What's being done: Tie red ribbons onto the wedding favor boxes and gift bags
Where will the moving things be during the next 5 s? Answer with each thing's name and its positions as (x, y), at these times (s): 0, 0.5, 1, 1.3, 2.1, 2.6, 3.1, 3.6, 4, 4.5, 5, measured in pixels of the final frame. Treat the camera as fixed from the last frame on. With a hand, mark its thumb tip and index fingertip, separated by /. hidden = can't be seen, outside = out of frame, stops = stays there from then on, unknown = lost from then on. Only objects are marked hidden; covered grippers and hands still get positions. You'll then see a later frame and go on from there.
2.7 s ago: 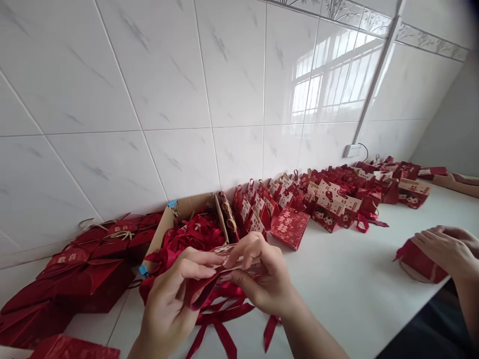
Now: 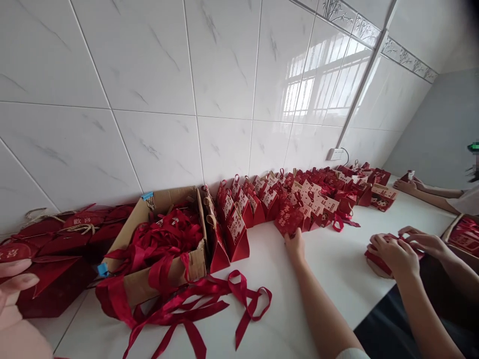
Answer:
red ribbon handle strip: hidden hidden hidden hidden (157, 247) (178, 244) (192, 232) (173, 258) (185, 264) (187, 255) (182, 258)

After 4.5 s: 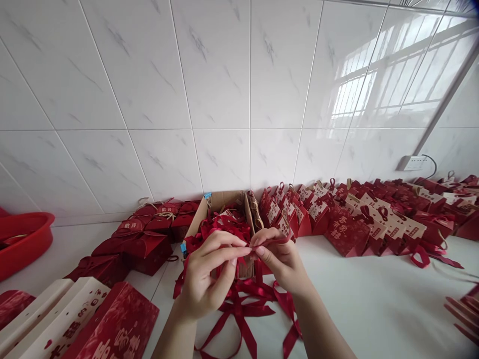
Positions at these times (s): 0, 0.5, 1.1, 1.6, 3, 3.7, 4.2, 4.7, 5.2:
red floral gift bag: (117, 325) (117, 325) (117, 325) outside (289, 259) (268, 262) (265, 261) (265, 259) (273, 267)
red ribbon handle strip: (258, 246) (253, 248) (255, 257) (286, 265) (365, 295) (332, 282) (322, 276) (319, 275) (313, 250)
left hand: (236, 261)/(253, 258) (239, 255)/(245, 255) (249, 271)/(249, 281) (133, 335)/(119, 298) (259, 252)/(248, 232) (249, 243)/(247, 240) (247, 240)/(244, 238) (249, 244)/(250, 242) (257, 267)/(260, 263)
right hand: (258, 249)/(256, 247) (250, 257)/(246, 255) (256, 283)/(249, 279) (277, 304)/(278, 293) (301, 280)/(313, 278) (279, 256)/(281, 258) (275, 251)/(277, 250) (272, 252)/(272, 250) (282, 256)/(297, 226)

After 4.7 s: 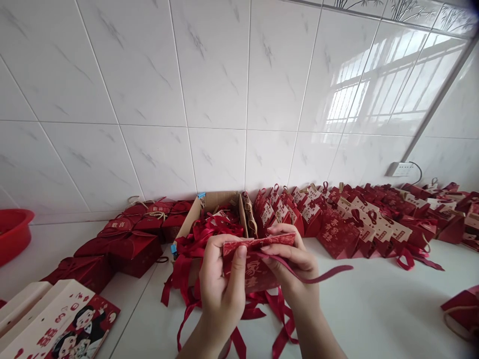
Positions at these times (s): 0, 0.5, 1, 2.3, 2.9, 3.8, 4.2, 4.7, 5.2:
red floral gift bag: (256, 262) (264, 271) (288, 325) (256, 273) (261, 263) (265, 267) (265, 265) (264, 279) (324, 233)
red ribbon handle strip: (309, 279) (304, 254) (271, 275) (286, 269) (295, 287) (297, 287) (298, 292) (295, 263) hidden
left hand: (241, 247)/(242, 244) (248, 271)/(251, 266) (249, 253)/(255, 251) (248, 283)/(270, 278) (266, 297)/(274, 277) (267, 296)/(281, 291) (266, 299)/(283, 292) (262, 288)/(275, 263) (234, 260)/(245, 237)
right hand: (263, 255)/(264, 253) (274, 259)/(289, 229) (287, 338)/(272, 294) (266, 287)/(279, 276) (275, 289)/(287, 289) (274, 290)/(291, 286) (274, 293)/(290, 290) (271, 271)/(289, 265) (337, 221)/(346, 225)

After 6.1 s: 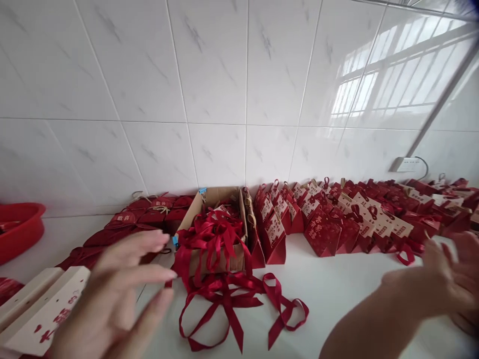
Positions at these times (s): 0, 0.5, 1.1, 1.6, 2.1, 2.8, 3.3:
cartoon bride and groom gift bag: (56, 309) (73, 317) (188, 304) (238, 268) (287, 243) (284, 246) (288, 246)

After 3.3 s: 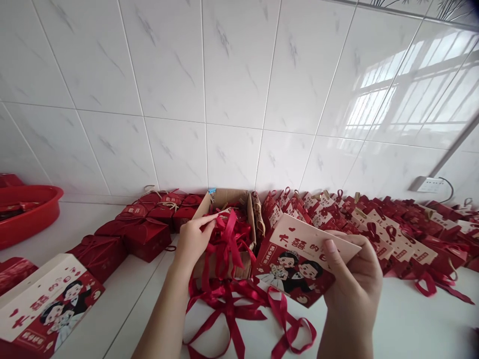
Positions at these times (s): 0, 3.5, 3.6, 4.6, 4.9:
cartoon bride and groom gift bag: (301, 259) (320, 261) (317, 262) (292, 298) (255, 348)
gold ribbon handle strip: (221, 213) hidden (211, 260) (214, 243) (219, 253)
right hand: (326, 243)/(332, 241) (330, 246)/(343, 253) (327, 245)/(340, 247) (289, 276)/(295, 279) (244, 318)/(246, 311)

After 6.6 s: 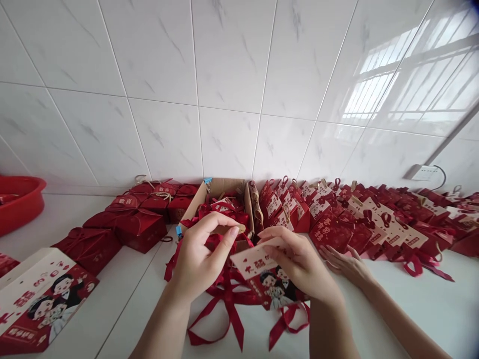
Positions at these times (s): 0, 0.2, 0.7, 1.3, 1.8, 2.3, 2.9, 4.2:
cartoon bride and groom gift bag: (271, 273) (273, 262) (262, 275) (263, 277) (263, 273) (262, 271) (263, 276) (264, 274)
gold ribbon handle strip: (239, 228) (246, 234) (261, 235) (262, 235) (266, 233) (262, 231) (268, 237) (271, 237)
left hand: (236, 231)/(240, 232) (243, 236)/(244, 240) (255, 237)/(257, 239) (254, 237)/(258, 238) (257, 238)/(261, 233) (258, 238)/(265, 236) (261, 239)/(272, 239) (260, 244)/(270, 241)
right hand: (269, 248)/(259, 241) (275, 235)/(264, 237) (265, 244)/(257, 239) (268, 241)/(259, 241) (269, 239)/(262, 241) (265, 240)/(260, 244) (268, 242)/(261, 250) (273, 240)/(265, 249)

